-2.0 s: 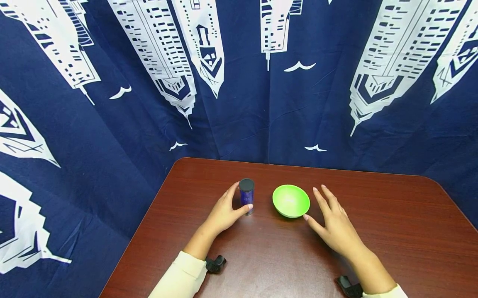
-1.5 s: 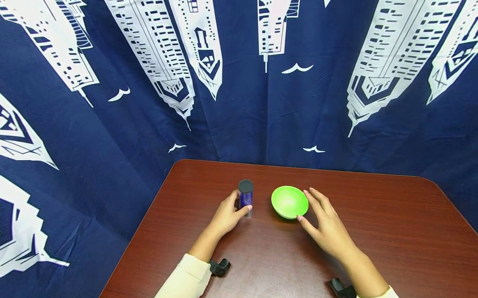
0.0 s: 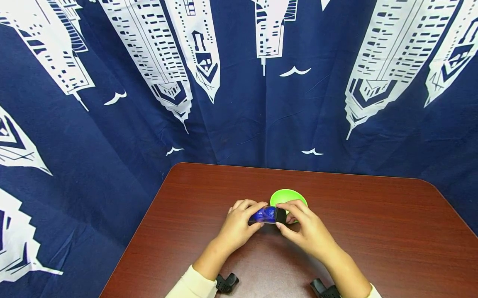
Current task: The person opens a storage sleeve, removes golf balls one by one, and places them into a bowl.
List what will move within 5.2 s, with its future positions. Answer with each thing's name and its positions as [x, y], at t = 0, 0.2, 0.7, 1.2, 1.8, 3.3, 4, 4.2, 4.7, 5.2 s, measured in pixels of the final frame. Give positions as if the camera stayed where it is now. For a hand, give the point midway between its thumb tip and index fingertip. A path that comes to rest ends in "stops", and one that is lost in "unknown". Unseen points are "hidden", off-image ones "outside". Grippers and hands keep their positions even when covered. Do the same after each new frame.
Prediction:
clear plastic storage sleeve: [264, 215] [264, 216] [266, 217] [266, 218] [265, 216] [257, 206] stops
black sleeve cap: [281, 215] [282, 217] [284, 216] [284, 217] [283, 216] [310, 201] [321, 209] [321, 212] [321, 218] [320, 219]
blue golf ball: [270, 214] [271, 215] [272, 216] [272, 217] [272, 216] [264, 201] stops
blue golf ball: [258, 215] [260, 216] [262, 217] [261, 218] [261, 216] [255, 208] stops
left hand: [270, 214] [271, 215] [273, 216] [274, 218] [272, 216] [266, 205] stops
right hand: [283, 216] [284, 217] [285, 217] [287, 218] [286, 217] [315, 201] [325, 206] [324, 211] [323, 218] [322, 218]

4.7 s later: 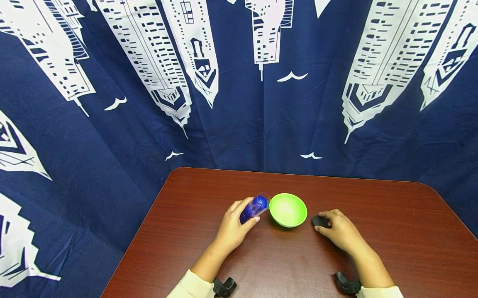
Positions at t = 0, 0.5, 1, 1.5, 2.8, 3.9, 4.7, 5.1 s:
blue golf ball: [260, 204] [259, 204] [259, 205] [258, 206] [266, 208] [273, 216] [281, 217] [282, 217]
blue golf ball: [251, 211] [250, 211] [250, 211] [249, 212] [253, 210] [259, 214] [264, 214] [265, 214]
blue golf ball: [244, 218] [244, 217] [244, 218] [243, 219] [244, 214] [246, 208] stops
right hand: [322, 221] [321, 222] [322, 220] [322, 220] [306, 209] [288, 216] stops

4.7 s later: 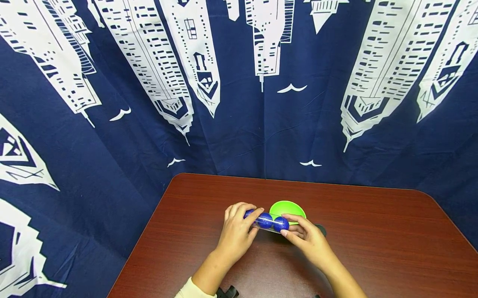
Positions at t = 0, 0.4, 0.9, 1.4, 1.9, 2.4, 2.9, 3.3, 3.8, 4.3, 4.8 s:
clear plastic storage sleeve: [261, 220] [261, 221] [261, 221] [260, 221] [256, 217] stops
blue golf ball: [281, 224] [281, 225] [281, 224] [282, 222] [285, 218] [285, 215] [284, 216] stops
blue golf ball: [264, 221] [265, 222] [263, 221] [257, 221] [251, 217] stops
blue golf ball: [249, 214] [248, 215] [248, 215] [245, 217] [243, 219] [241, 222] stops
left hand: [266, 219] [266, 219] [266, 220] [266, 220] [260, 216] stops

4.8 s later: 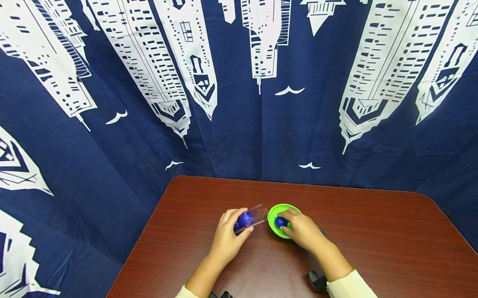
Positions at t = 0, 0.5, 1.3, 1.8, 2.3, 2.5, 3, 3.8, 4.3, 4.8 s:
clear plastic storage sleeve: [250, 219] [250, 219] [251, 221] [252, 221] [253, 220] [254, 220] [258, 219] stops
blue golf ball: [246, 219] [246, 220] [247, 221] [247, 221] [248, 221] [250, 220] [253, 219] [258, 218] [279, 223] [278, 224]
blue golf ball: [237, 226] [237, 227] [238, 227] [238, 227] [239, 226] [241, 226] [241, 215] [246, 214] [264, 220] [263, 220]
right hand: [285, 222] [285, 221] [285, 222] [286, 221] [293, 213] [295, 213] [290, 219] [285, 224] stops

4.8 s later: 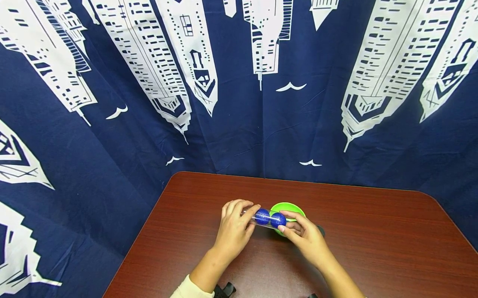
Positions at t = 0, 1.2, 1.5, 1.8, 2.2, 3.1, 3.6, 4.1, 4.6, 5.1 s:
blue golf ball: [278, 221] [283, 213] [283, 211] [281, 212] [281, 214] [278, 218] stops
blue golf ball: [262, 217] [246, 216] stops

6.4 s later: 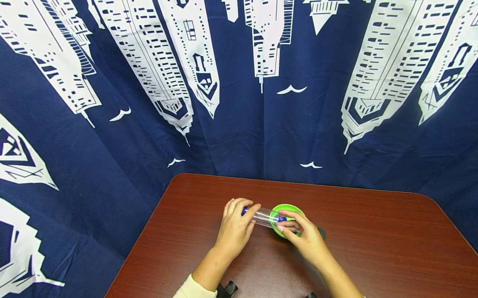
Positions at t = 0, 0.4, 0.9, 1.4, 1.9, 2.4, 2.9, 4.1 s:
blue golf ball: [246, 212] [254, 215] [276, 220] [278, 221] [281, 219] [283, 217] [286, 214] [284, 226]
right hand: [284, 221] [284, 221] [286, 220] [286, 221] [287, 219] [289, 217] [292, 214] [287, 226]

